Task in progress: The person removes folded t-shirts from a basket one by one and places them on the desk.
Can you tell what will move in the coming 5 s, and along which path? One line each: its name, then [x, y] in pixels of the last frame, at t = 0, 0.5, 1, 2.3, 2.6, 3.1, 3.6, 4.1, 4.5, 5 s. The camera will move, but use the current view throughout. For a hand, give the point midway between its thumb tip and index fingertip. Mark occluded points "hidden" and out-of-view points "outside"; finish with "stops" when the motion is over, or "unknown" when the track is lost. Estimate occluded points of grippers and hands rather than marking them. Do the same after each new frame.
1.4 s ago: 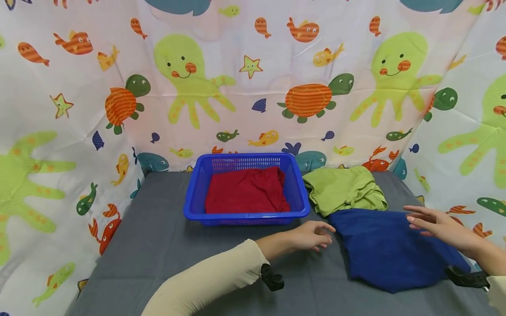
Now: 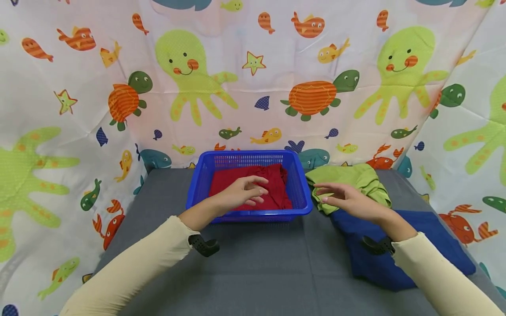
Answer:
left hand: [268, 186] [239, 169] [226, 162] [216, 167] [219, 167] [226, 169] [235, 174] [240, 179] [235, 177] [230, 169]
right hand: [319, 191] [295, 180] [279, 171] [278, 176] [280, 177] [277, 177] [272, 177] [269, 178] [269, 177] [269, 169]

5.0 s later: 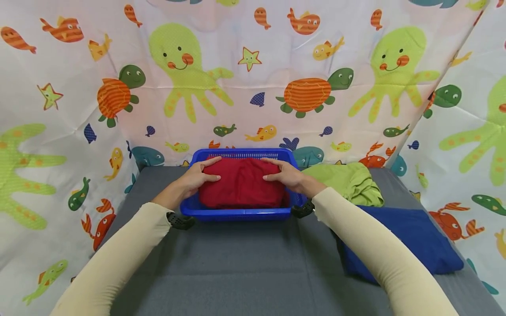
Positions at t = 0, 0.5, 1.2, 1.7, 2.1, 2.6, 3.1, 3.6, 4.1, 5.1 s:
red folded t-shirt: [242, 183] [244, 174] [244, 172] [253, 182] [257, 187] [263, 193] [270, 204] [276, 224] [280, 237] [291, 264]
left hand: [224, 167] [223, 156] [221, 153] [226, 162] [229, 168] [234, 175] [239, 185] [245, 205] [249, 221] [259, 253]
right hand: [264, 167] [266, 154] [269, 151] [280, 159] [286, 164] [293, 169] [298, 180] [303, 200] [306, 213] [320, 243]

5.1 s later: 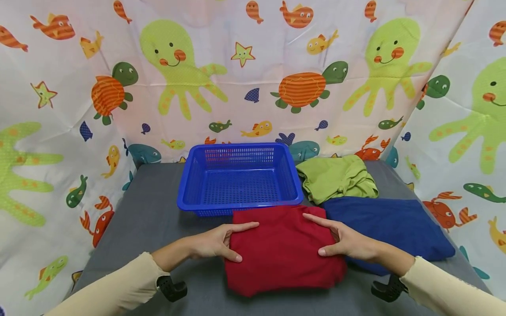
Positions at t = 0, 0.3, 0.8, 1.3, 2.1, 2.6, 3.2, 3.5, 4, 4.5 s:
red folded t-shirt: [284, 249] [283, 260] [281, 258] [279, 256] stops
left hand: [254, 239] [253, 243] [250, 240] [249, 237] [245, 235] [242, 233] [236, 230] [228, 227] [216, 223] unknown
right hand: [311, 230] [310, 235] [306, 232] [304, 229] [301, 230] [304, 227] [317, 222] [326, 215] [328, 213] unknown

